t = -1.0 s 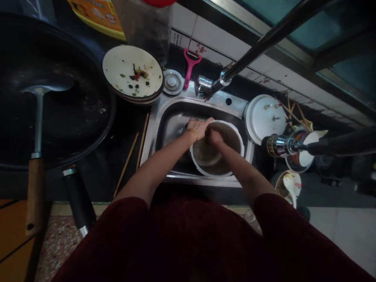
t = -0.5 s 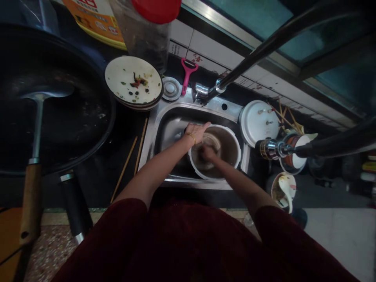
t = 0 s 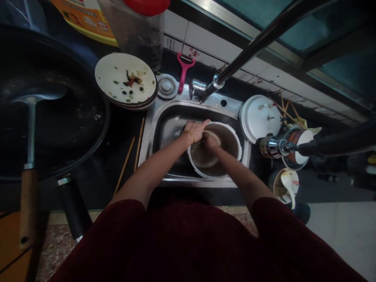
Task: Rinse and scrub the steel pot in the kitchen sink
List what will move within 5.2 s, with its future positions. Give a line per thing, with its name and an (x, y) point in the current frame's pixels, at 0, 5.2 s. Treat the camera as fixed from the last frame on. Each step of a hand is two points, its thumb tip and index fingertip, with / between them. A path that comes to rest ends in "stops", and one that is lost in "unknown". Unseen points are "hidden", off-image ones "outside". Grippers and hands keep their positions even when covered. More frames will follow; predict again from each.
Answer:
steel pot: (214, 150) (197, 143)
dark scouring pad: (204, 140) (207, 130)
left hand: (201, 132)/(208, 121) (209, 132)/(210, 128)
right hand: (204, 147)/(203, 143) (220, 152)/(218, 149)

